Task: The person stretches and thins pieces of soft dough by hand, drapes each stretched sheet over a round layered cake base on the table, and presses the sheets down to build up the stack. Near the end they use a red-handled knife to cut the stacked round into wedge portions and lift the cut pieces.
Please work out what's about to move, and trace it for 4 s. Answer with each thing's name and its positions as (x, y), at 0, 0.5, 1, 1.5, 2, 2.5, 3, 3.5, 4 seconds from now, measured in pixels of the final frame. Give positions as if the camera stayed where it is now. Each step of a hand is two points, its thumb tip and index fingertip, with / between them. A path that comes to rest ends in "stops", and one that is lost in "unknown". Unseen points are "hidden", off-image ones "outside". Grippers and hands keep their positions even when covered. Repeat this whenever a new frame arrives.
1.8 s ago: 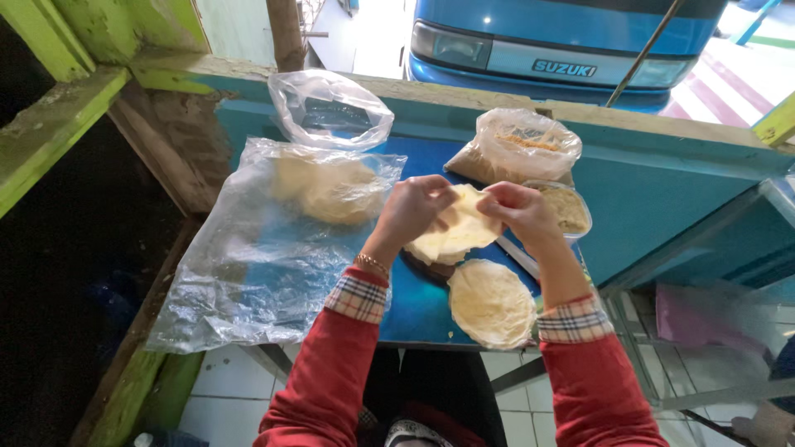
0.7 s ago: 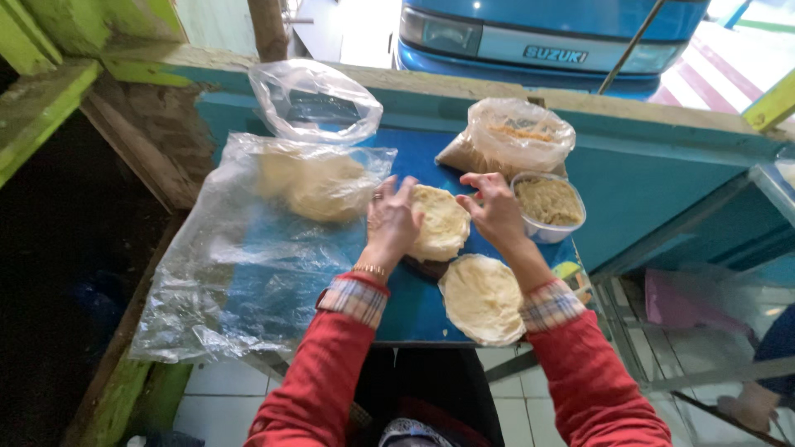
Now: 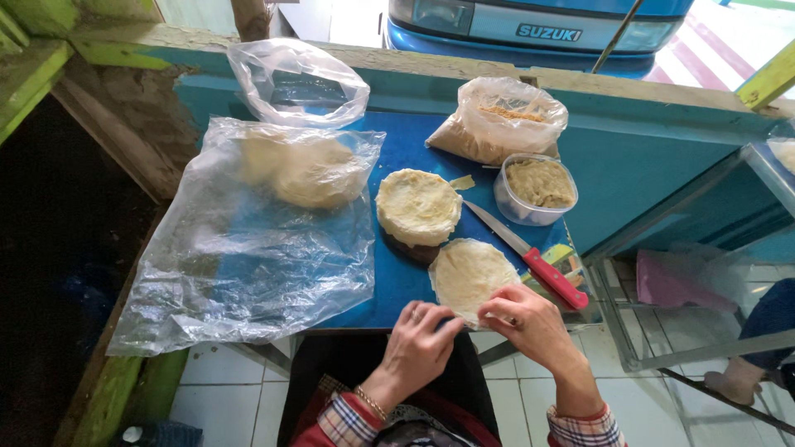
thin round dough sheet: (475, 278) (472, 282) (473, 281) (466, 280) (532, 240) (489, 240) (449, 215) (436, 198) (422, 202)
left hand: (451, 337)/(460, 321) (451, 345)/(468, 321) (456, 325)/(463, 306) (442, 320)/(453, 296) (446, 320)/(454, 302) (470, 227)/(467, 203) (453, 188)/(455, 189) (430, 162)/(430, 158) (404, 178)/(396, 151)
right hand: (485, 322)/(484, 314) (488, 296)/(491, 292) (479, 274)/(476, 267) (466, 274)/(473, 265) (559, 198)/(563, 199) (506, 207)/(503, 197) (478, 203)/(476, 196) (451, 166)/(452, 161) (421, 164)/(423, 158)

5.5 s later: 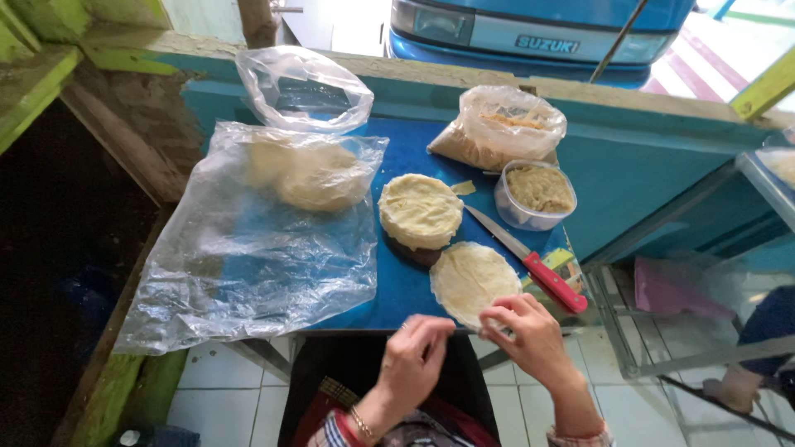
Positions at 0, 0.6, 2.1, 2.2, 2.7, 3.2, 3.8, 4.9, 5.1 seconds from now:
thin round dough sheet: (475, 283) (471, 289) (477, 303) (477, 303) (485, 297) (517, 217) (481, 230) (440, 197) (427, 201)
flat stack of dough sheets: (475, 286) (471, 292) (471, 297) stops
left hand: (443, 333)/(446, 325) (453, 324)/(465, 326) (454, 325)/(462, 330) (455, 326)/(463, 330) (451, 327)/(459, 331) (449, 325)/(456, 332) (451, 213)/(461, 206) (434, 180)/(430, 168) (421, 165)/(416, 153)
right hand: (483, 331)/(487, 316) (476, 336)/(478, 326) (490, 268)/(492, 268) (493, 264)/(493, 268) (488, 267)/(497, 259) (515, 188)/(525, 179) (489, 201)/(485, 201) (456, 167)/(458, 166) (433, 154)/(434, 155)

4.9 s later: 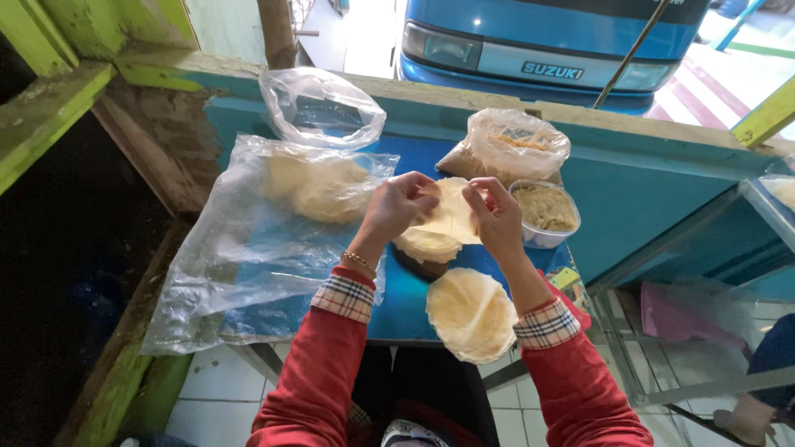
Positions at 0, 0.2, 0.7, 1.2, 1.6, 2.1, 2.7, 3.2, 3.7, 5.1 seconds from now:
thin round dough sheet: (447, 212) (434, 216) (430, 222) (430, 223) (428, 221) (428, 221) hidden hidden hidden hidden
thin round dough sheet: (472, 314) (472, 314) (472, 314) (472, 314) (469, 313) (476, 319) (441, 217) (431, 219) stops
left hand: (441, 196)/(438, 185) (429, 182)/(424, 170) (414, 195)/(415, 172) (429, 240)/(433, 222) (447, 344)/(449, 336) (467, 292)/(462, 287) (424, 175)/(424, 185) (405, 191)/(398, 171) (419, 217)/(417, 204) (455, 358)/(464, 361)
right hand: (463, 185)/(465, 184) (441, 172)/(442, 173) (429, 185)/(438, 180) (468, 244)/(468, 224) (484, 357)/(484, 342) (489, 298)/(490, 286) (453, 175)/(451, 174) (435, 182)/(435, 179) (448, 226)/(451, 218) (476, 367)/(481, 355)

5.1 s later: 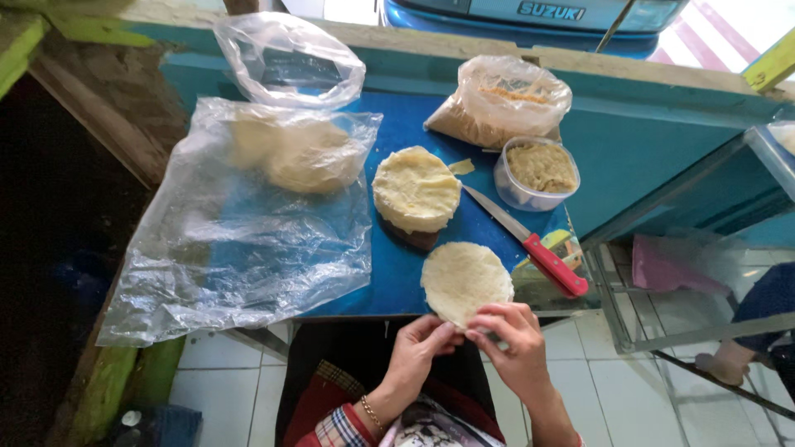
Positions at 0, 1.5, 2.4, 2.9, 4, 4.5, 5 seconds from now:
thin round dough sheet: (467, 283) (468, 290) (462, 284) (471, 289) (464, 289) (418, 243) (408, 204)
left hand: (448, 324)/(458, 327) (458, 320)/(463, 322) (455, 318)/(462, 319) (465, 318)/(461, 271) (464, 274)/(447, 233) (414, 222)/(402, 219) (433, 199)/(421, 186)
right hand: (470, 333)/(475, 322) (486, 284)/(488, 278) (452, 258)/(462, 247) (479, 284)/(484, 275) (465, 258)/(471, 248) (463, 276)/(483, 241) (465, 258)/(485, 218)

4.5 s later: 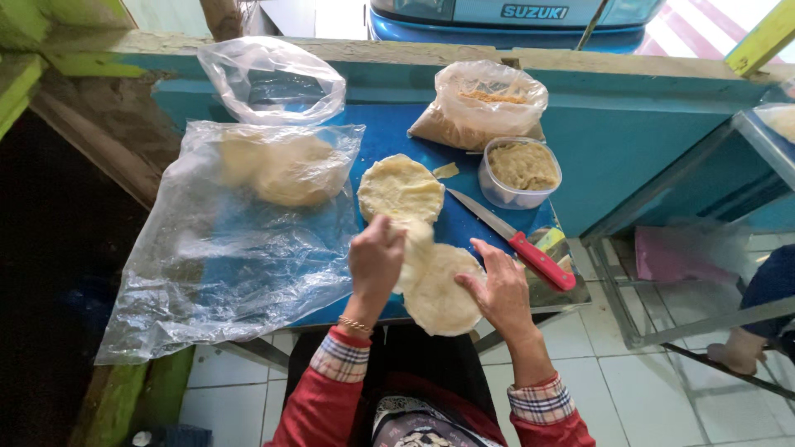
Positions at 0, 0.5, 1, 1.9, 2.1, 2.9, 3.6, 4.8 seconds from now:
thin round dough sheet: (410, 248) (394, 211) (410, 190) (406, 193) stops
left hand: (404, 227)/(392, 225) (418, 204)/(405, 193) (408, 151)/(396, 147) (384, 178)/(378, 157) (383, 181)/(372, 160) (476, 339)/(482, 331) (465, 331)/(467, 327) (451, 326)/(460, 336)
right hand: (456, 278)/(474, 242) (456, 261)/(473, 219) (418, 159)/(412, 157) (408, 157)/(419, 149) (419, 169)/(430, 149) (487, 315)/(488, 306) (473, 325)/(473, 315) (457, 259)/(456, 259)

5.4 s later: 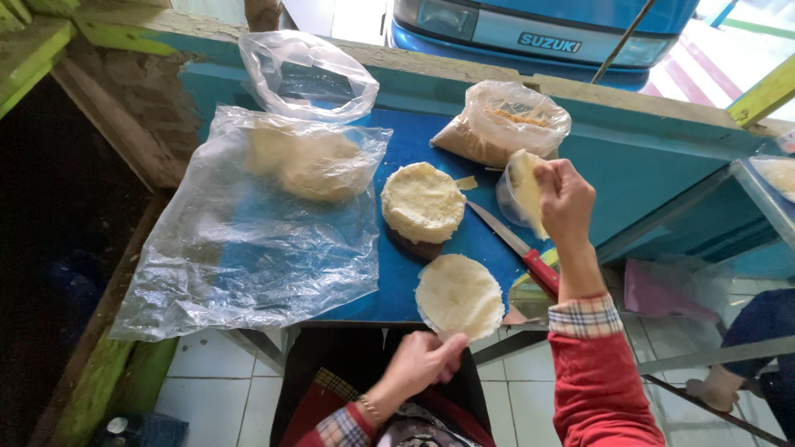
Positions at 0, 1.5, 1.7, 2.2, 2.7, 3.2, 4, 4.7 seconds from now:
thin round dough sheet: (527, 192) (460, 342) (474, 374) (477, 313) (472, 300) (482, 289) (453, 326) (445, 344)
left hand: (458, 340)/(454, 364) (433, 334)/(409, 286) (443, 338)/(450, 323) (432, 332)/(443, 311) (455, 320)/(456, 296) (459, 347)/(477, 350) (452, 350)/(448, 347) (454, 376)/(446, 368)
right hand: (535, 164)/(540, 171) (484, 334)/(479, 329) (490, 327)/(487, 323) (503, 277)/(499, 274) (509, 274)/(512, 265) (513, 274)/(517, 261) (460, 351)/(468, 340) (458, 375)/(461, 363)

